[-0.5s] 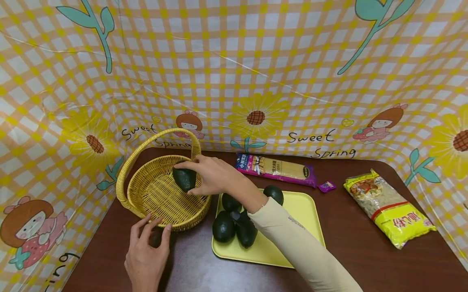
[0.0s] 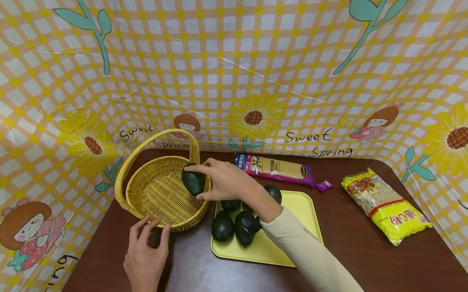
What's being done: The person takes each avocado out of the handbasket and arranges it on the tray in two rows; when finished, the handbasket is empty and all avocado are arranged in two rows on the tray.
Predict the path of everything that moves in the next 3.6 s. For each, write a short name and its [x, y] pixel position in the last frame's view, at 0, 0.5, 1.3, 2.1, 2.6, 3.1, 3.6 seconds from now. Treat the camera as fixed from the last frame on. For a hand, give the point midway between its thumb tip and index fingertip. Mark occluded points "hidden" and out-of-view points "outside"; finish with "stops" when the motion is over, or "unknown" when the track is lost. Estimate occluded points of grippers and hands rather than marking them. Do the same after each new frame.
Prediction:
dark green avocado: [193, 180] [208, 185] [237, 197] [262, 210] [267, 221] [269, 228] hidden
right hand: [204, 183] [219, 187] [250, 197] [273, 212] [277, 223] [279, 230] unknown

